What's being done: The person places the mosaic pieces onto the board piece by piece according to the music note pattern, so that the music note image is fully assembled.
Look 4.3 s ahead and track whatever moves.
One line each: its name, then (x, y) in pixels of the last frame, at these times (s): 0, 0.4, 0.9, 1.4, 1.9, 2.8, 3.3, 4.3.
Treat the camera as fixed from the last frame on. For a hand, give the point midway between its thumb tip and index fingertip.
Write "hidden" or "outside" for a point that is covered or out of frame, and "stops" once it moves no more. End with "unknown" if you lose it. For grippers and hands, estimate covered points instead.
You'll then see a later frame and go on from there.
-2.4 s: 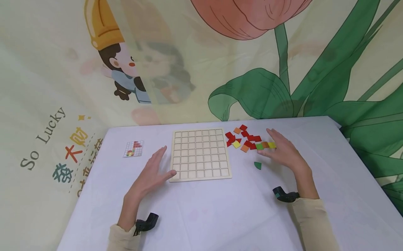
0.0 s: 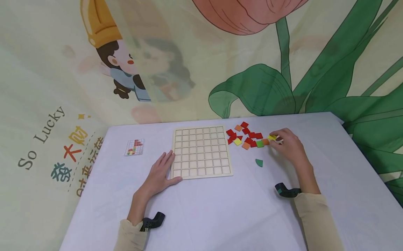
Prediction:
yellow square tile: (272, 138) (261, 139) (239, 146) (203, 167) (194, 172) stops
right hand: (270, 140) (261, 140) (237, 149) (202, 170) (194, 174) (194, 171) (236, 157) (259, 169)

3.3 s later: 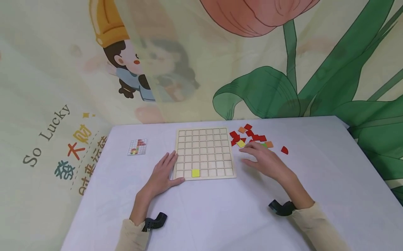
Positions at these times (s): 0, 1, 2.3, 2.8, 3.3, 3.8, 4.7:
dark green quarter-circle tile: (263, 165) (263, 166) (188, 174) stops
right hand: (240, 159) (262, 171) (187, 178) (187, 177) (192, 174) (212, 153) (240, 142)

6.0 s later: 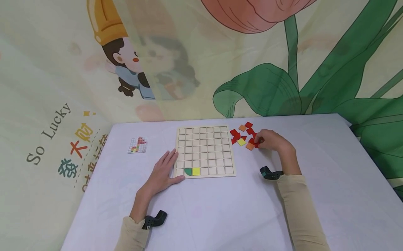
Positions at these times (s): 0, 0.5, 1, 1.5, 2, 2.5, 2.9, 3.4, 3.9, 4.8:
red quarter-circle tile: (257, 144) (260, 139) (250, 132) (221, 143) (204, 168) stops
right hand: (256, 146) (258, 144) (245, 134) (218, 147) (201, 172) (201, 173) (200, 172) (229, 136) (252, 132) (252, 137)

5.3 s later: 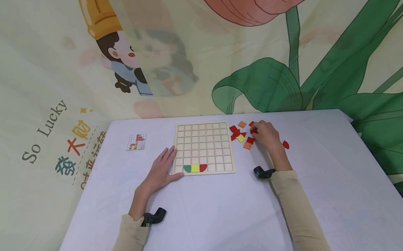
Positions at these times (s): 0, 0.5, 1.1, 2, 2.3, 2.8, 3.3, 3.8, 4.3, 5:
red square tile: (254, 131) (250, 127) (203, 127) stops
right hand: (251, 134) (248, 129) (202, 130) (196, 131) (206, 149) (252, 129) (270, 120) (281, 110) (267, 129) (254, 139)

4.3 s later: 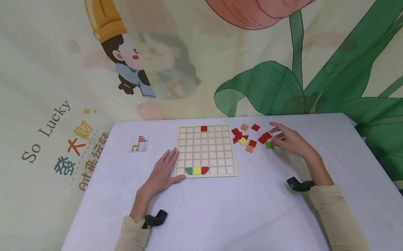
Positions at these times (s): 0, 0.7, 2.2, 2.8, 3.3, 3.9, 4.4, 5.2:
light green square tile: (269, 145) (269, 145) (269, 145) (269, 145) (250, 143) (204, 144) (204, 154) (204, 154)
right hand: (270, 132) (257, 142) (275, 147) (270, 151) (250, 146) (203, 148) (203, 157) (205, 153)

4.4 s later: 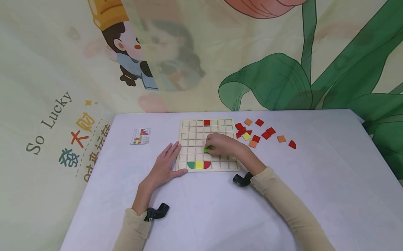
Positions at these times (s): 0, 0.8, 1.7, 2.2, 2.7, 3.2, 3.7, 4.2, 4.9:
red square tile: (271, 131) (271, 131) (271, 131) (271, 129) (273, 116) (245, 112) (232, 119) (209, 134) (207, 135)
right hand: (205, 152) (207, 148) (272, 125) (270, 132) (270, 120) (246, 114) (231, 120) (207, 137) (208, 135)

